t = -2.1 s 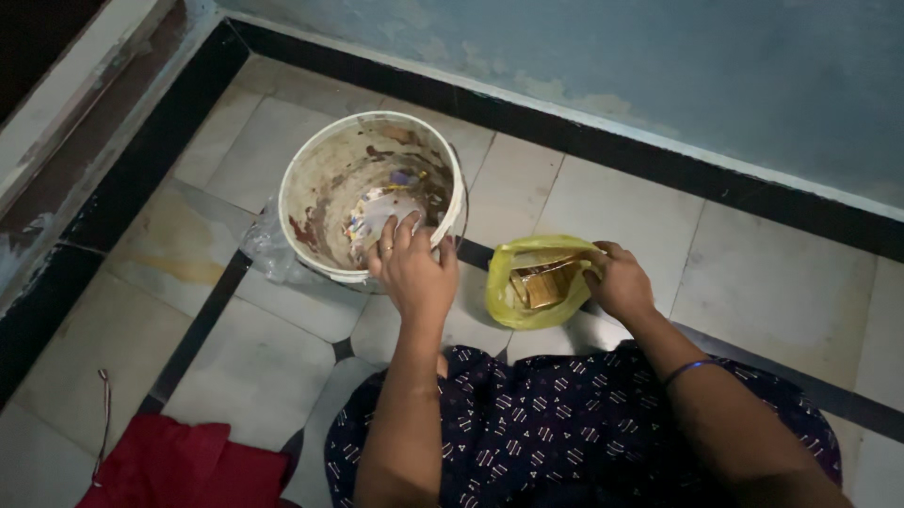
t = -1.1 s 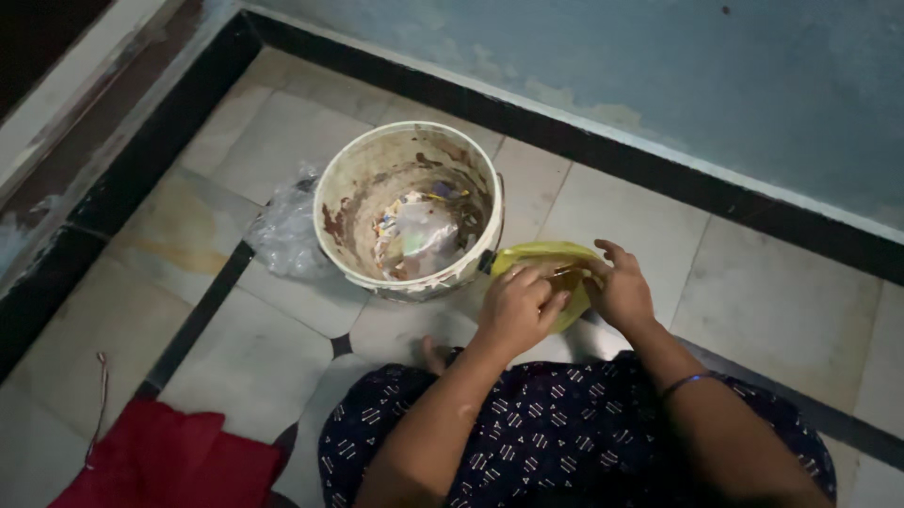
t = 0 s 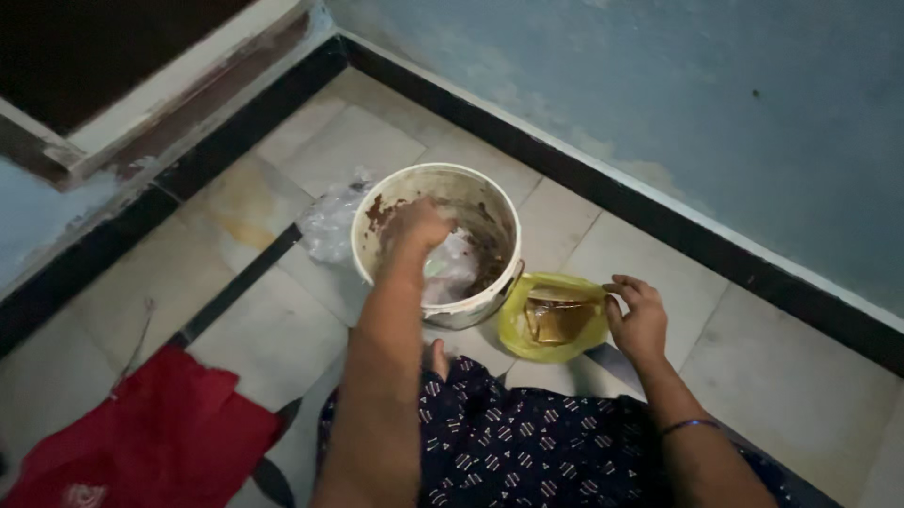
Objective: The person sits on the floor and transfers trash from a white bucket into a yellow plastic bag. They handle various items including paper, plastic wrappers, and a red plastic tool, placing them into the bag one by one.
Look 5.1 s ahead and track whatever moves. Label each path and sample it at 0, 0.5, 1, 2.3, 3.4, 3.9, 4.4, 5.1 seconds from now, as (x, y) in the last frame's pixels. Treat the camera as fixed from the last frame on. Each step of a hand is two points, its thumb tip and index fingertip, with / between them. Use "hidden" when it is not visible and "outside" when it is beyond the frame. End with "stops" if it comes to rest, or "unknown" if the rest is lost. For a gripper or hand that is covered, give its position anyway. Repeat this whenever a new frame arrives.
yellow plastic bag: (552, 316) (552, 315) (553, 318) (559, 321) (560, 305) (565, 302) (567, 305) (565, 296)
translucent plastic sheet: (449, 265) (454, 269) (435, 218) (446, 188) (539, 310) (542, 307) (553, 302) (548, 295)
left hand: (451, 232)/(430, 203) (458, 252)/(448, 238) (441, 208)/(430, 197) (414, 173)/(408, 169) (574, 344)/(574, 317) (589, 341)/(575, 304) (557, 354)/(572, 314) (572, 323)/(576, 292)
right hand: (608, 300)/(607, 287) (608, 303)/(606, 293) (613, 300)/(612, 290) (596, 317)/(597, 295) (596, 326)/(596, 302) (610, 331)/(604, 287) stops

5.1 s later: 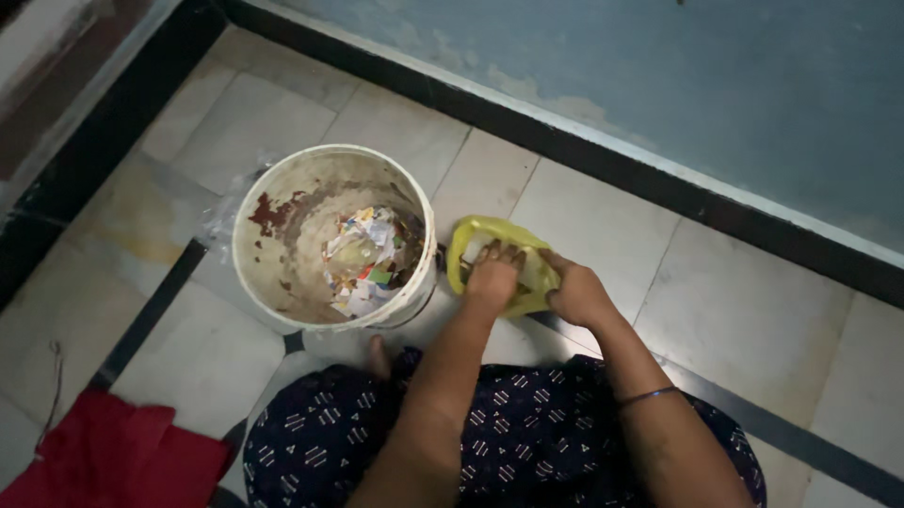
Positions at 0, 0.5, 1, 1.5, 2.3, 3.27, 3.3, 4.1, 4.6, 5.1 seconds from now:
white bucket: (335, 238) (335, 238) (335, 238) (335, 238) (335, 238) (372, 267) (373, 267) (384, 261) (372, 238) (367, 232)
yellow plastic bag: (501, 262) (511, 252) (522, 257) (529, 266) (501, 275) (383, 267) stops
translucent plastic sheet: (494, 258) (502, 253) (526, 256) (522, 256) (522, 256) hidden hidden hidden hidden hidden
crumpled clear plastic wrapper: (349, 255) (349, 255) (349, 255) (349, 255) hidden hidden hidden (378, 246) (501, 229) (514, 250)
left hand: (522, 284)/(522, 250) (534, 287)/(533, 242) (529, 299)/(525, 254) (502, 276)/(492, 232) (307, 252)/(287, 234) (281, 239)/(268, 205) (283, 240)/(271, 205) (295, 234)/(280, 203) (285, 230)/(267, 205) (277, 233)/(264, 216)
right hand: (554, 295)/(542, 247) (564, 288)/(561, 233) (577, 276)/(567, 215) (591, 264)/(581, 241) (580, 256)/(571, 263) (367, 259)/(354, 232) (364, 264)/(353, 234) (398, 232)/(412, 217) (541, 209)/(534, 203) (536, 239)/(546, 237)

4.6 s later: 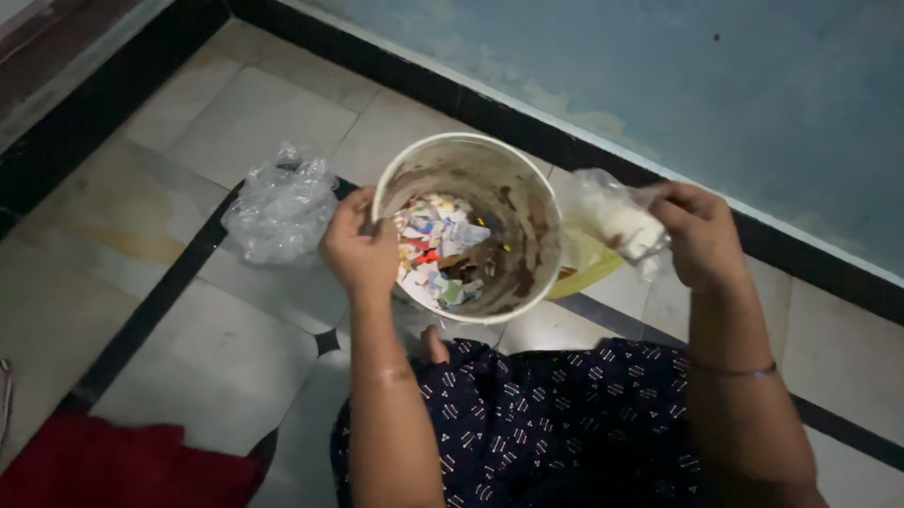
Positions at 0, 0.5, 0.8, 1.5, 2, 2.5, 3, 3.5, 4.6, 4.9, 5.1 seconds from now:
white bucket: (466, 229) (448, 225) (450, 222) (480, 230) (503, 250) (504, 247) (484, 234) (470, 229) (443, 225) stops
crumpled clear plastic wrapper: (616, 219) (561, 249) hidden hidden hidden hidden hidden hidden (557, 249) stops
brown wrapper strip with orange-red ribbon: (441, 260) (441, 260) (441, 260) (441, 260) (456, 255) (474, 259) (514, 250) (514, 198) (647, 84) (731, 109) (685, 140)
left hand: (384, 217)/(370, 190) (363, 222)/(350, 203) (364, 222)/(349, 201) (391, 214)/(383, 187) (412, 223)/(413, 201) (416, 227)/(413, 202) (398, 224)/(389, 203) (382, 230)/(371, 208) (379, 213)/(346, 189) (588, 270)/(588, 272) (602, 297)/(609, 280)
right hand: (652, 202)/(640, 198) (580, 238)/(585, 237) (535, 238)/(546, 222) (601, 224)/(595, 208) (482, 269)/(479, 261) (501, 254)/(514, 252) (567, 236)/(564, 226) (572, 199)/(573, 189) (738, 132)/(739, 126) (810, 163)/(807, 166) (752, 188)/(753, 186)

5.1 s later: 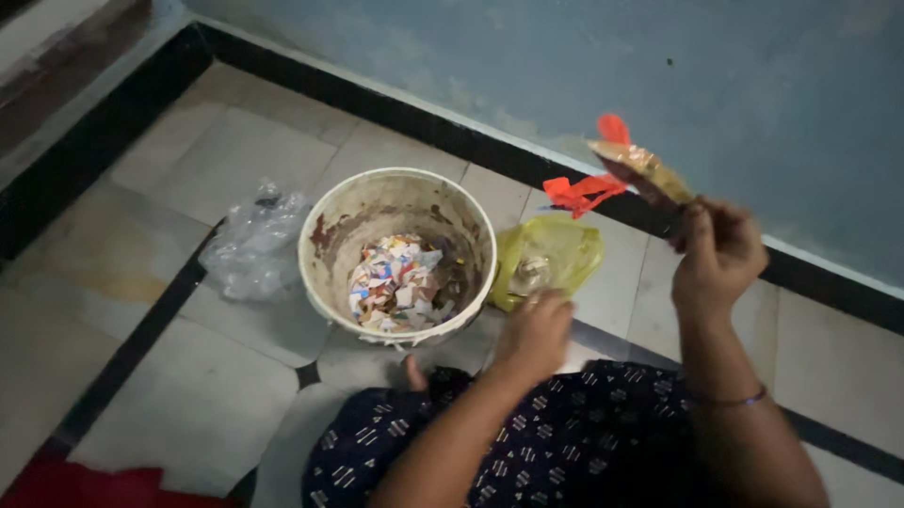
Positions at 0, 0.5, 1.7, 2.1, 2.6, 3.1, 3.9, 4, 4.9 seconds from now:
yellow plastic bag: (548, 260) (565, 252) (570, 247) (567, 251) (568, 252) (570, 254) (552, 269) (550, 271) (560, 285)
brown wrapper strip with orange-red ribbon: (624, 169) (621, 200) (541, 264) (542, 276) (549, 274) stops
left hand: (569, 321)/(575, 304) (527, 325)/(517, 276) (539, 331)/(512, 273) (550, 333)/(526, 276) (542, 318)/(512, 267) (534, 317)/(506, 268) (520, 307)/(495, 280) (517, 307)/(486, 286) (500, 299)/(495, 287)
right hand: (702, 209)/(703, 207) (688, 228)/(689, 225) (545, 284)/(543, 274) (532, 299)/(529, 295) (587, 256)/(586, 248) (624, 264)/(610, 244) (595, 257)/(590, 256) (605, 254)/(602, 249) (602, 260)/(587, 250)

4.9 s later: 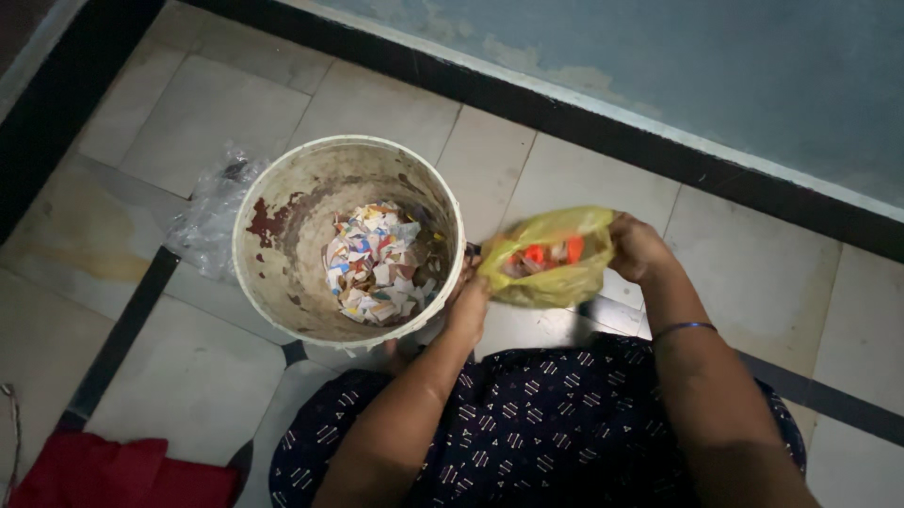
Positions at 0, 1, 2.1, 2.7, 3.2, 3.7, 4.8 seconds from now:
white bucket: (349, 241) (349, 241) (349, 241) (374, 233) (397, 242) (403, 268) (429, 265)
yellow plastic bag: (548, 258) (545, 266) (529, 249) (517, 252) (534, 236) stops
left hand: (485, 272)/(481, 258) (480, 274)/(489, 267) (506, 299)/(484, 247) (243, 207)/(208, 191) (254, 212)/(252, 190) (274, 216)/(275, 194) (319, 209)/(309, 185)
right hand: (601, 227)/(586, 215) (595, 235)/(575, 206) (563, 260)/(562, 207) (556, 223)/(558, 199) (369, 229)/(392, 213) (393, 246)/(396, 225) (493, 236)/(496, 213)

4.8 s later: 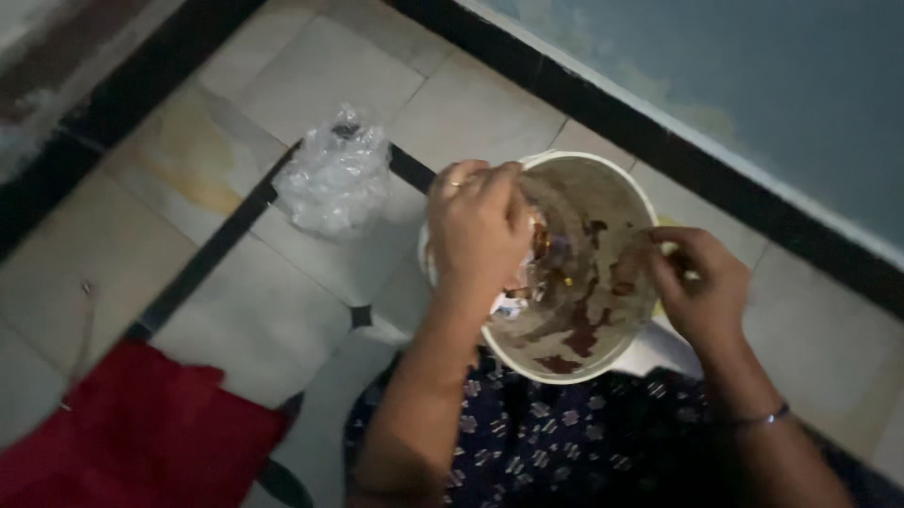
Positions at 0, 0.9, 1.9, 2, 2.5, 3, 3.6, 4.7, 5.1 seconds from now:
white bucket: (558, 265) (555, 273) (495, 258) (504, 255) (552, 265) (558, 271) (552, 274) (524, 259) (518, 261)
small white wrapper scrap: hidden hidden hidden hidden hidden hidden hidden (723, 248) (638, 270)
left hand: (517, 191)/(515, 166) (508, 196)/(512, 173) (446, 192)/(443, 172) (454, 191)/(453, 171) (507, 190)/(511, 172) (507, 196)/(511, 174) (517, 203)/(522, 179) (478, 186)/(477, 166) (472, 190)/(478, 170)
right hand: (641, 252)/(649, 230) (513, 254)/(515, 241) (669, 249)/(662, 237) (670, 246)/(675, 237) (579, 257)/(573, 236) (473, 262)/(464, 234) (510, 253)/(514, 247) (737, 256)/(740, 245) (633, 275)/(636, 264)

